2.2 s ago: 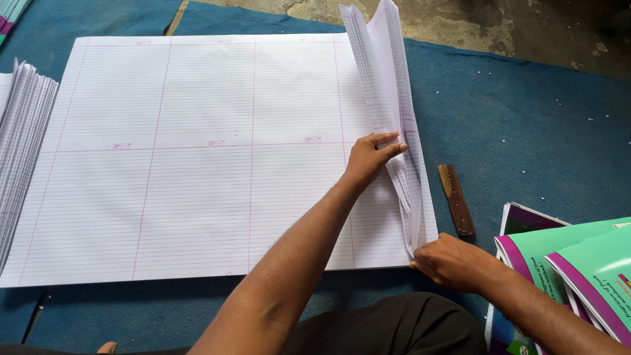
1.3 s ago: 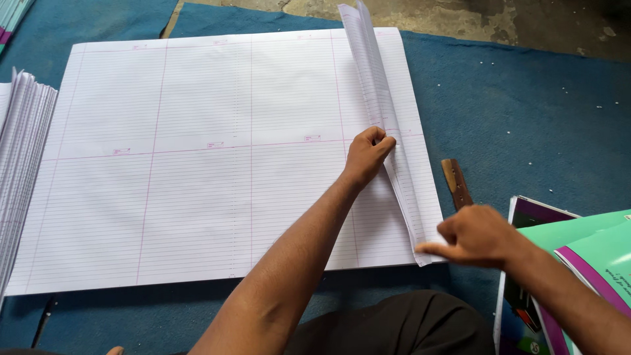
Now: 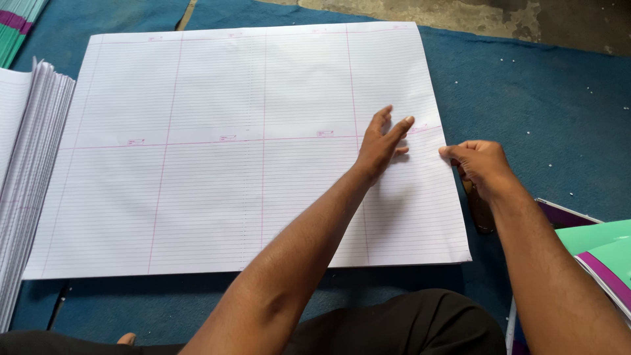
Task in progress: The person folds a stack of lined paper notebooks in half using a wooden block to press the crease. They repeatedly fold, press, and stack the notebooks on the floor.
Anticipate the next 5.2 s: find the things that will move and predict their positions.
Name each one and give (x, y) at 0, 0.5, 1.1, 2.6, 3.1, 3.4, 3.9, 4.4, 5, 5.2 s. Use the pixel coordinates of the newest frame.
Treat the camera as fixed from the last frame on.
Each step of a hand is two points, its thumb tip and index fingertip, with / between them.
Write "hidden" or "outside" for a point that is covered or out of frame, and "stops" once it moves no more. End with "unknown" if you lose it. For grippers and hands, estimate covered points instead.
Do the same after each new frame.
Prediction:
bunch of large lined paper sheets: (264, 144) (257, 145) (263, 143) (170, 146) (167, 148) (163, 148) (162, 147) (167, 146) (155, 162) (155, 161)
left hand: (412, 117)/(388, 107) (384, 124)/(377, 135) (258, 135)/(257, 138) (62, 158)/(63, 160) (60, 158)/(49, 162) (48, 162)/(50, 163) (45, 162)/(50, 165) (57, 149)/(64, 156) (188, 201)/(183, 153) (188, 199)/(190, 147)
right hand: (440, 149)/(446, 160) (380, 134)/(385, 147) (301, 150)/(313, 132) (211, 142)/(236, 113) (210, 146)/(234, 113) (207, 146)/(229, 113) (208, 150)/(228, 117) (210, 150)/(232, 121) stops

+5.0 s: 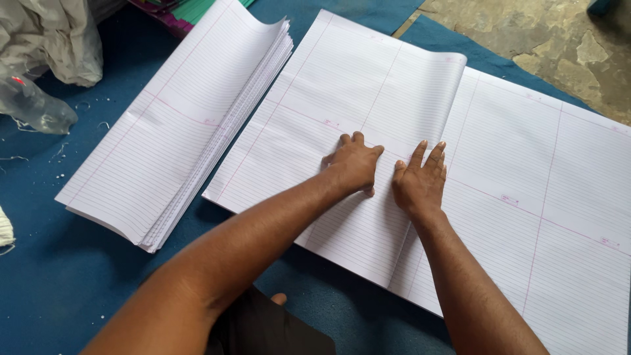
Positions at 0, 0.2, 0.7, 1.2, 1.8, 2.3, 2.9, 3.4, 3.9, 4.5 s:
bunch of large lined paper sheets: (347, 148) (347, 147) (351, 145) (347, 143) (347, 144) (348, 144) (349, 141) stops
brown wooden block: outside outside outside outside outside outside (467, 209) (423, 211) (432, 162) (447, 101)
right hand: (401, 161)/(428, 143) (399, 161)/(428, 143) (460, 192)/(474, 176) (583, 262)/(588, 249) (619, 334)/outside outside (459, 216)/(454, 185) (427, 219)/(410, 193) (433, 176)/(428, 151) (450, 121)/(449, 94)

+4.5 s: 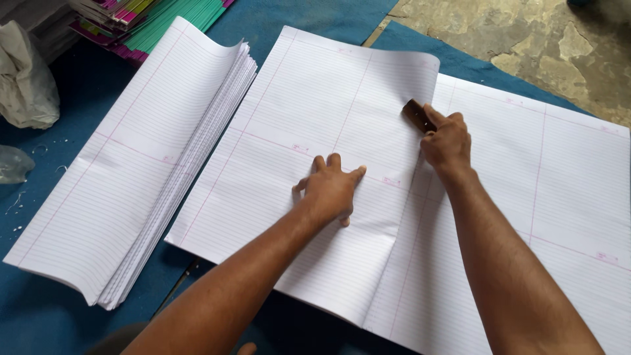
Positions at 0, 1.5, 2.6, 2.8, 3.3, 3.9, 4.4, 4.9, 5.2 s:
bunch of large lined paper sheets: (322, 163) (321, 161) (323, 171) (321, 171) (319, 175) (320, 174) (319, 166) stops
brown wooden block: (422, 120) (435, 106) (400, 217) (390, 245) (382, 313) (394, 310) (519, 264) (527, 274) (527, 274)
left hand: (344, 225)/(365, 171) (343, 225)/(364, 169) (352, 225)/(344, 179) (352, 225)/(341, 178) (351, 224)/(340, 183) (351, 224)/(337, 179) (352, 221)/(335, 178) (348, 224)/(334, 189) (332, 194)/(322, 169)
right hand: (432, 134)/(428, 105) (436, 120)/(441, 93) (410, 221)/(394, 195) (405, 245)/(387, 221) (404, 309)/(372, 288) (418, 312)/(386, 288) (518, 272)/(525, 239) (450, 229)/(457, 214) (413, 203)/(429, 199)

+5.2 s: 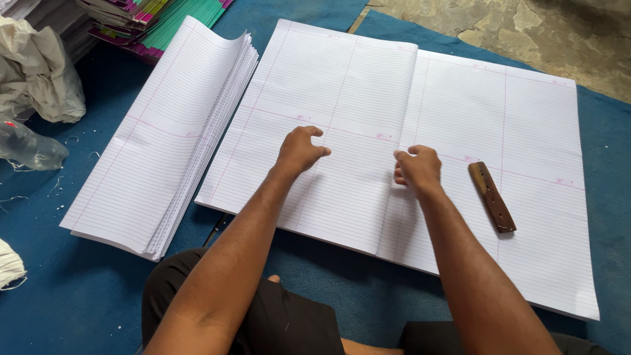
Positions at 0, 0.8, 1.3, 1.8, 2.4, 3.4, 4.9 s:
bunch of large lined paper sheets: (321, 130) (341, 137) (367, 143) (345, 139) (334, 132) (320, 133) (330, 130)
left hand: (330, 153)/(319, 134) (280, 134)/(265, 123) (285, 137)/(277, 135) (280, 134)/(279, 132) (285, 136)/(279, 133) (282, 140)/(277, 134) (307, 145)/(307, 137)
right hand: (398, 153)/(411, 152) (416, 149)/(415, 158) (441, 145)/(441, 152) (380, 155)/(377, 137) (338, 149)/(359, 119) (311, 151)/(332, 123) (339, 141)/(349, 119)

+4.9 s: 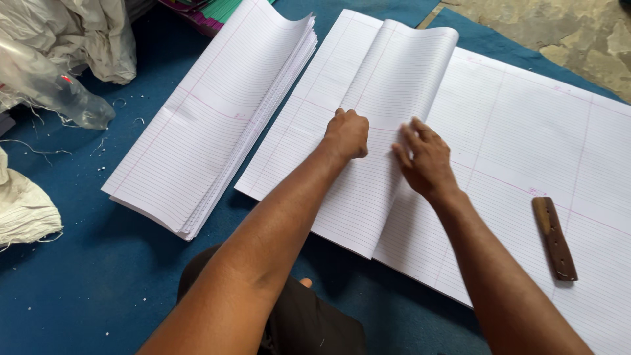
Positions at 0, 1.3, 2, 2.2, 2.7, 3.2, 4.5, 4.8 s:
bunch of large lined paper sheets: (385, 133) (382, 135) (381, 136) (382, 136) (383, 133) (382, 138) (378, 144) (378, 143)
brown wooden block: (554, 239) (475, 185) (389, 197) (391, 194) (406, 149) (426, 104) (452, 60) (443, 73)
left hand: (356, 144)/(356, 136) (360, 174)/(367, 133) (359, 175)/(371, 117) (360, 175)/(373, 117) (359, 173)/(373, 112) (358, 171)/(373, 110) (356, 169)/(370, 113) (362, 151)/(371, 112)
right hand: (392, 146)/(406, 124) (479, 197)/(481, 197) (402, 207)/(385, 185) (401, 204)/(388, 179) (416, 159)/(407, 135) (433, 116)/(431, 90) (453, 73)/(460, 46) (447, 85)/(445, 61)

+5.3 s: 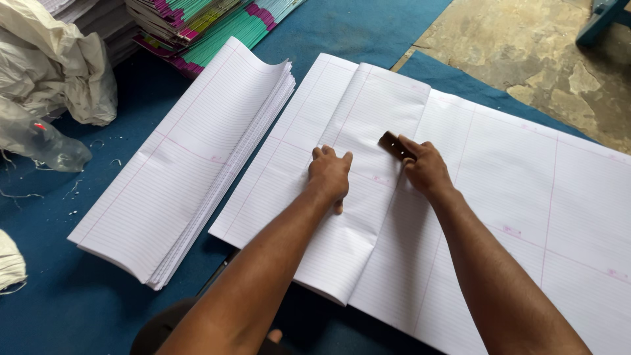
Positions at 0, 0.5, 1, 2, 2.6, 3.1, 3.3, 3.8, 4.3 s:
bunch of large lined paper sheets: (362, 177) (361, 173) (362, 174) (358, 183) (357, 177) (364, 180) (382, 189) (423, 205) (474, 200)
brown wooden block: (399, 150) (381, 208) (362, 269) (388, 296) (584, 305) outside outside outside outside
left hand: (334, 206)/(347, 155) (340, 210)/(332, 172) (340, 208)/(329, 171) (368, 221)/(357, 204) (381, 229)/(370, 186) (380, 228)/(383, 188) (396, 228)/(397, 194) (437, 223)/(430, 207) (481, 199)/(480, 179)
right hand: (406, 159)/(401, 137) (390, 212)/(379, 190) (376, 265)/(355, 248) (392, 293)/(376, 262) (557, 295)/(568, 265) outside outside outside (503, 240)/(483, 247)

